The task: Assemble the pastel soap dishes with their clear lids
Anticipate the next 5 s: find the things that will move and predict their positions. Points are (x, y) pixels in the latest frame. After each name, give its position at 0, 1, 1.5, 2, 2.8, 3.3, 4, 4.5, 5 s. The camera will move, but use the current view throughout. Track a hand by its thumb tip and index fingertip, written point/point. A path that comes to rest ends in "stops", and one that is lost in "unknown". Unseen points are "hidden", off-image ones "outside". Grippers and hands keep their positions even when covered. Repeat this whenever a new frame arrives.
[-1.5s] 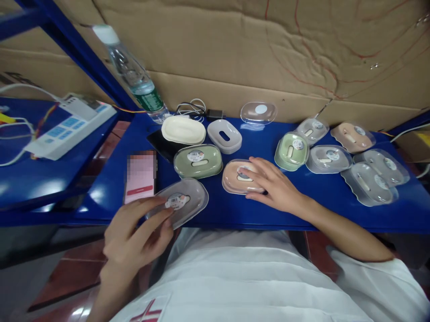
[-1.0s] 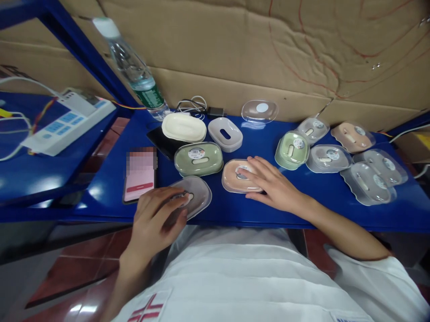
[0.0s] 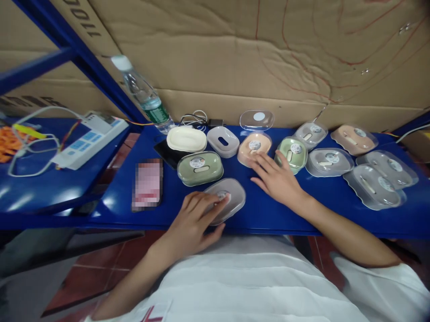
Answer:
grey soap dish body: (226, 200) (258, 163) stops
clear lid with sticker: (224, 196) (259, 160) stops
peach soap dish body: (254, 150) (255, 136) stops
clear lid with sticker: (255, 147) (256, 133) stops
grey soap dish body: (223, 141) (221, 139) (231, 131) (248, 189) (238, 197) (235, 197) (236, 195) (231, 192) (232, 191)
cream soap dish base: (186, 139) (189, 135) (241, 210) (236, 208) hidden hidden hidden hidden hidden
clear lid with sticker: (257, 119) (257, 119) (257, 119) (257, 119) (257, 119) (242, 123) (233, 188) (228, 186) (228, 185)
left hand: (220, 219)/(231, 199) (183, 144)/(187, 138) (226, 224)/(232, 220) (226, 218)/(232, 210) (229, 218)/(233, 211) (225, 215)/(232, 210) (220, 206)/(228, 191) (218, 203)/(224, 188) (219, 204)/(225, 188)
right hand: (254, 176)/(245, 158) (230, 160)/(225, 147) (247, 159)/(242, 144) (270, 214)/(260, 198) (268, 188)/(257, 178) (242, 118)/(246, 120) (255, 192)/(250, 183) (251, 208)/(242, 184) (252, 204)/(241, 182)

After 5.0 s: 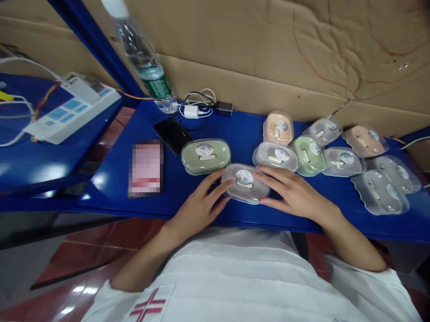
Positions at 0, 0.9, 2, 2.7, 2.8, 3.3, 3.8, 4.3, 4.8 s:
grey soap dish body: (275, 157) (275, 157) (275, 157) (275, 157) (275, 157) (275, 157) (275, 157) (275, 157) (265, 179)
clear lid with sticker: (277, 155) (277, 155) (277, 155) (277, 155) (277, 155) (277, 155) (277, 155) (272, 161) (272, 132)
grey soap dish body: (245, 186) (248, 177) (242, 149) (242, 148) (241, 147) (243, 129) (248, 131) stops
clear lid with sticker: (245, 181) (250, 172) (245, 142) (256, 117) stops
green soap dish body: (206, 157) (204, 158) (211, 158) (213, 153) (212, 155) (214, 156) (217, 129) (211, 134) (211, 134)
clear lid with sticker: (205, 152) (204, 152) (212, 149) (214, 129) stops
left hand: (226, 197)/(235, 181) (202, 182)/(205, 165) (222, 157)/(224, 137) (223, 177)/(218, 166) (217, 179)/(220, 165) (214, 178)/(220, 171) (214, 148)/(223, 149) (239, 171)/(244, 157) (244, 187)/(254, 177)
right hand: (261, 199)/(252, 176) (250, 196)/(257, 176) (244, 160)/(231, 139) (242, 172)/(234, 160) (243, 165)/(234, 157) (250, 131)/(239, 126) (264, 144)/(253, 141) (266, 167)/(252, 146) (261, 127)/(255, 114)

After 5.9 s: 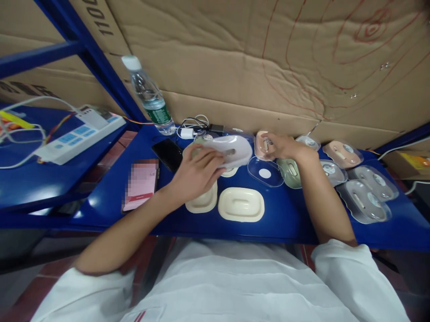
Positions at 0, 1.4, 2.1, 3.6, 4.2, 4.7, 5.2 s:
grey soap dish body: (229, 150) (214, 148) stops
cream soap dish base: (241, 205) (241, 205) (241, 205) (245, 205) (245, 200) (249, 201) (248, 197)
peach soap dish body: (265, 146) (262, 149) (262, 150) (257, 129) (249, 143) stops
clear lid with sticker: (291, 170) (291, 170) (291, 170) (291, 170) (291, 168) (284, 146) (277, 141)
left hand: (222, 170)/(227, 164) (235, 201)/(232, 193) (233, 198)/(231, 191) (234, 220)/(238, 197) (232, 213)/(240, 190) (232, 208)/(241, 194) (231, 204)/(235, 194)
right hand: (265, 157)/(259, 137) (258, 158)/(258, 155) (259, 158)/(258, 154) (258, 130)/(255, 128) (288, 174)/(293, 158) (292, 160)/(282, 151) (289, 166)/(286, 160)

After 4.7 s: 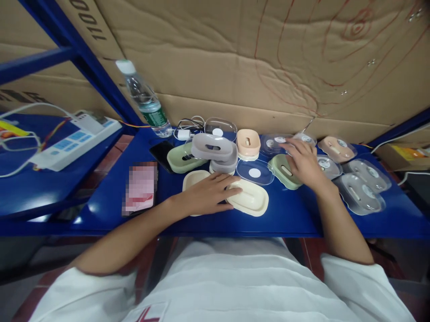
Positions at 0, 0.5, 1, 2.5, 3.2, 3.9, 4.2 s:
cream soap dish base: (248, 198) (248, 195) (248, 195) (248, 195) (243, 208) stops
green soap dish body: (285, 172) (281, 166) (265, 160) (275, 145) stops
grey soap dish body: (329, 168) (329, 168) (329, 168) (313, 168) (293, 159) (225, 174) (233, 172)
clear lid with sticker: (327, 164) (327, 164) (327, 164) (315, 163) (303, 157) (235, 154) (242, 133)
cream soap dish base: hidden hidden hidden hidden (283, 166) (257, 190) (257, 190)
left hand: (232, 205)/(240, 191) (230, 202)/(234, 193) (230, 202)/(235, 193) (230, 201)/(239, 191) (238, 200)/(248, 179) (221, 170)/(218, 143) (221, 175)/(237, 166)
right hand: (288, 156)/(279, 148) (286, 163)/(283, 157) (273, 163)/(264, 156) (307, 175)/(310, 151) (291, 171)/(296, 144) (232, 179)/(219, 134) (236, 152)/(231, 114)

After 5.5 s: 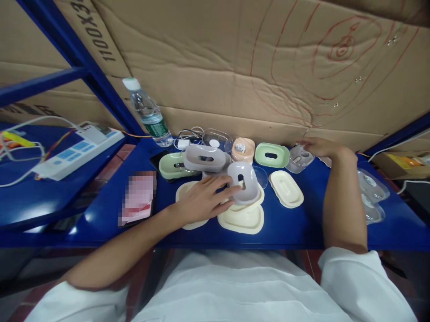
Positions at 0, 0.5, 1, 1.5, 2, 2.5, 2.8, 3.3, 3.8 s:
grey soap dish body: (243, 182) (244, 181) (244, 182) (244, 191) stops
grey soap dish body: hidden (303, 160) (295, 137) (235, 173) (226, 165) (222, 167) (221, 158) (214, 152) (209, 146)
clear lid with sticker: hidden (306, 155) (303, 134) (250, 155) (284, 190) stops
cream soap dish base: hidden hidden (283, 137) (233, 185) (236, 169) (235, 171) (231, 165) (229, 156) (224, 156)
left hand: (233, 199)/(240, 188) (230, 199)/(240, 191) (235, 201)/(233, 167) (225, 184)/(224, 161) (230, 189)/(212, 179) (224, 180)/(210, 177) (217, 172)/(207, 170) (210, 163)/(204, 163) (204, 161)/(197, 153)

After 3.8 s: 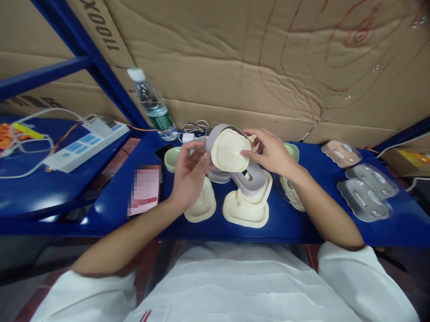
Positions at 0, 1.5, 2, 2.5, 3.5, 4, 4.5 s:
grey soap dish body: (250, 179) (250, 179) (249, 233) (251, 212) (243, 181) (238, 181) (240, 181)
cream soap dish base: (231, 150) (260, 140) (266, 136) stops
grey soap dish body: (365, 201) (365, 201) (365, 201) (338, 177) (245, 177) (246, 174) (248, 171)
clear lid with sticker: (369, 197) (369, 197) (369, 197) (349, 177) (272, 161) (267, 161) (267, 161)
left hand: (211, 155)/(203, 147) (223, 168)/(229, 162) (239, 227)/(257, 216) (240, 205)/(251, 195) (244, 205)/(238, 160) (242, 199)/(235, 155) (236, 195)/(228, 155)
right hand: (242, 153)/(240, 134) (261, 133)/(264, 128) (360, 155)/(362, 144) (329, 190)/(351, 164) (276, 170)/(270, 154) (258, 195)/(249, 178) (263, 189)/(254, 177)

